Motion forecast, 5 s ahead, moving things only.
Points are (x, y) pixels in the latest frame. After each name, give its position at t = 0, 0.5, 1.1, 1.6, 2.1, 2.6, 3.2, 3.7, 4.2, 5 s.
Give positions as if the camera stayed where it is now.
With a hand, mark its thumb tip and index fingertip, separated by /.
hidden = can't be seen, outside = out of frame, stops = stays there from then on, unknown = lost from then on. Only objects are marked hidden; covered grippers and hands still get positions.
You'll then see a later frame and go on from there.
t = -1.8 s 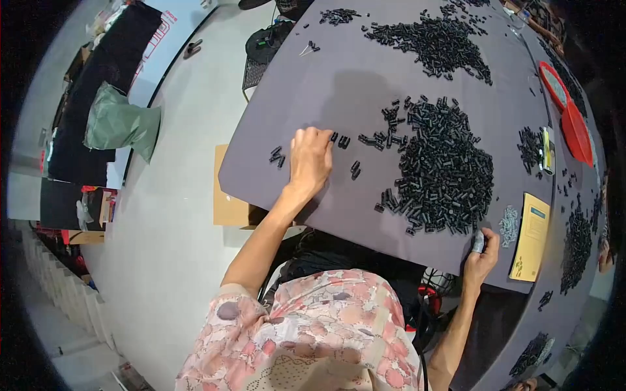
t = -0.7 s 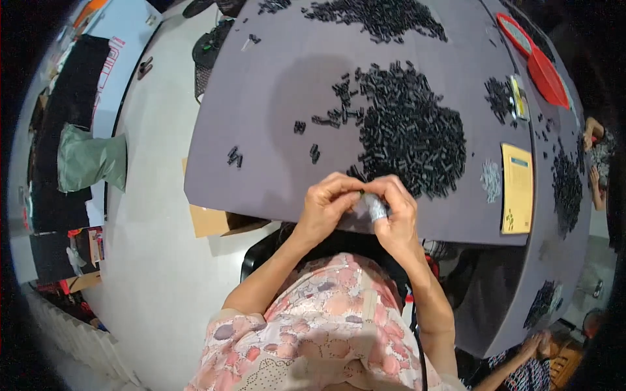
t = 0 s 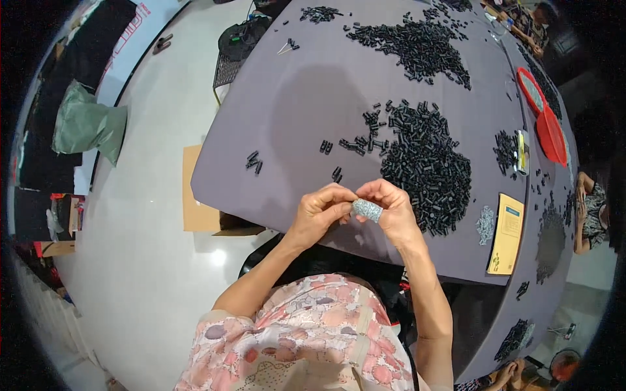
small black plastic clip piece: hidden (349, 193) (335, 186) (335, 185) (349, 188) (362, 198) (367, 200) (366, 200) (365, 207) (373, 216)
small black plastic clip half: hidden hidden hidden hidden (364, 190) (366, 199) (369, 202) (367, 202) hidden hidden
left hand: (350, 205)/(355, 200) (345, 194)/(351, 186) (333, 189)/(338, 181) (333, 187)/(338, 181) (345, 189)/(351, 182) (357, 198)/(365, 188) (360, 196)/(367, 186) (360, 199)/(365, 186) (358, 203)/(357, 178) (365, 211)/(364, 184)
right hand: (358, 204)/(358, 194) (359, 205)/(353, 188) (379, 142)/(366, 130) (376, 141)/(370, 133) (364, 199)/(366, 189) (371, 211)/(374, 201) (374, 213)/(377, 205) (375, 213)/(376, 202) (364, 220)/(377, 194) (360, 222)/(367, 205)

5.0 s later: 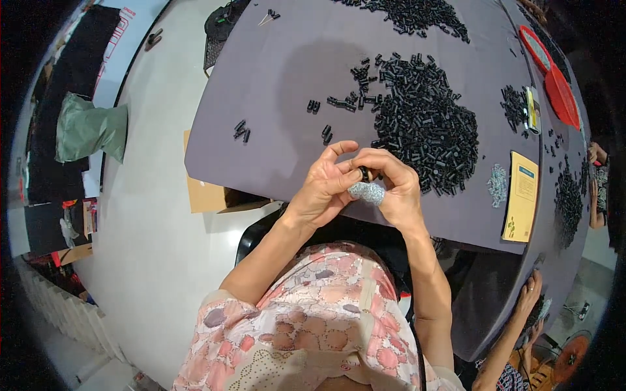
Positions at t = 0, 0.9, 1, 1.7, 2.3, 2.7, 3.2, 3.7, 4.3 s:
small black plastic clip piece: (364, 174) (282, 147) (282, 146) (281, 143) (282, 143) (283, 148) stops
left hand: (356, 170)/(355, 143) (279, 150)/(279, 142) (279, 149)/(279, 142) (277, 147)/(278, 138) (279, 148)/(279, 138) (312, 161)/(314, 155) (424, 222)/(427, 219) (424, 205)/(415, 212) (421, 180)/(411, 190)
right hand: (352, 184)/(358, 164) (493, 205)/(493, 189) (493, 203)/(492, 188) (485, 201)/(484, 187) (481, 203)/(480, 188) (467, 207)/(467, 199) (426, 227)/(427, 223) (441, 212)/(444, 206) (454, 198)/(456, 185)

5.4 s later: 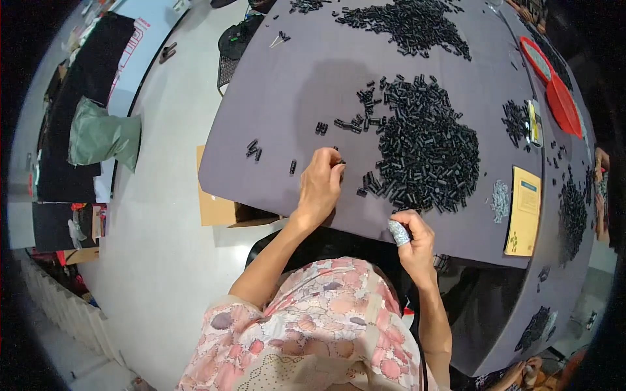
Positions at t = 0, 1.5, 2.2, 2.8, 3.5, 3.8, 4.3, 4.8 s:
small black plastic clip piece: (337, 156) hidden (335, 181) (334, 176) (349, 183) (354, 187) (356, 190) (351, 186)
left hand: (340, 166)/(337, 159) (350, 202)/(354, 194) (335, 186)/(336, 180) (333, 182)/(338, 174) (342, 185)/(348, 178) (344, 187)/(354, 180) stops
right hand: (399, 228)/(396, 219) (360, 202)/(363, 196) (376, 124)/(366, 117) (369, 125)/(365, 116) (364, 190)/(358, 178) (366, 197)/(360, 185) (373, 204)/(364, 189) (376, 205)/(362, 190)

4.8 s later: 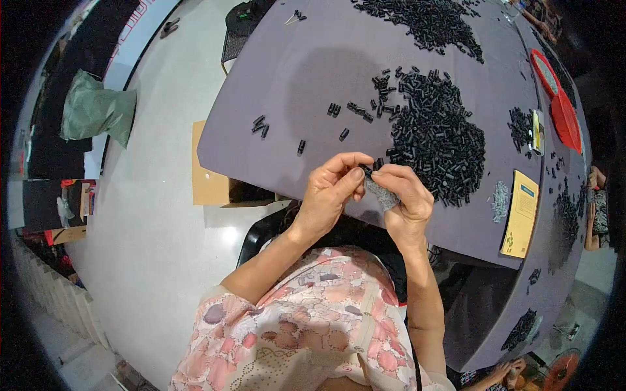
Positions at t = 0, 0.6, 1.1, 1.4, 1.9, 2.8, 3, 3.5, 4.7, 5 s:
small black plastic clip piece: (367, 170) (373, 171) (372, 175) (368, 183) (367, 189) (288, 140) (279, 135) stops
small black plastic clip piece: (344, 134) (344, 134) (344, 134) (344, 134) (344, 134) (344, 134) (344, 134) (357, 143) (366, 150) (366, 150)
left hand: (360, 169)/(370, 161) (362, 171)/(366, 159) (364, 170)/(361, 148) (363, 175)/(358, 149) (362, 185)/(360, 162) (295, 134)/(298, 125) (321, 133)/(321, 125) (353, 144)/(354, 140) (363, 155)/(366, 147) (364, 155)/(367, 150)
right hand: (388, 192)/(378, 174) (387, 195)/(385, 180) (383, 193)/(384, 173) (364, 197)/(366, 166) (357, 199)/(361, 180) (370, 197)/(358, 177) (370, 200)/(359, 181) (382, 208)/(376, 189) (489, 208)/(491, 200) (469, 194)/(470, 187)

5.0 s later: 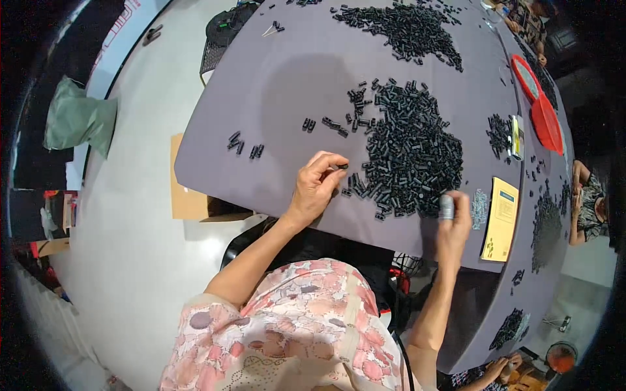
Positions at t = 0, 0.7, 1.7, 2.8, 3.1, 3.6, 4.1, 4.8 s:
small black plastic clip piece: (341, 166) (340, 164) (329, 153) (332, 153) (332, 155) (334, 158) (338, 171) (331, 189)
left hand: (340, 171)/(343, 165) (336, 161)/(341, 154) (321, 148)/(326, 145) (323, 150)/(329, 145) (325, 153)/(328, 147) (330, 159)/(332, 153) (332, 163)/(329, 147) (327, 182)/(328, 162)
right hand: (447, 204)/(447, 198) (355, 183)/(350, 169) (359, 126)/(360, 119) (341, 165)/(342, 159) (341, 168)/(340, 161) (345, 176)/(344, 165) (344, 185)/(351, 161) (327, 194)/(333, 182)

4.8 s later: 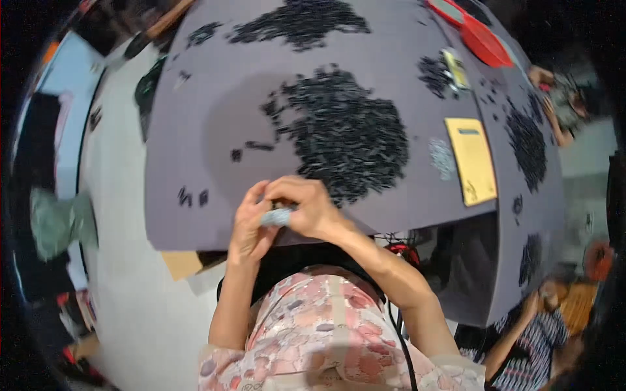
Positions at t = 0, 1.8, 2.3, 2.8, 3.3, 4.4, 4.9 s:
small black plastic clip piece: (277, 204) hidden (225, 195) stops
small black plastic clip piece: hidden hidden hidden (279, 138) (315, 196) (301, 199) (270, 188)
left hand: (268, 200)/(267, 180) (233, 200)/(231, 186) (274, 146)/(270, 140) (279, 144)/(276, 140) (316, 204)/(313, 196) (296, 207)/(298, 198) (273, 195)/(271, 186)
right hand: (271, 211)/(272, 199) (433, 180)/(429, 169) (432, 183)/(430, 175) (434, 191)/(426, 175) (333, 205)/(322, 193) (328, 205)/(305, 190) (291, 154)/(286, 147)

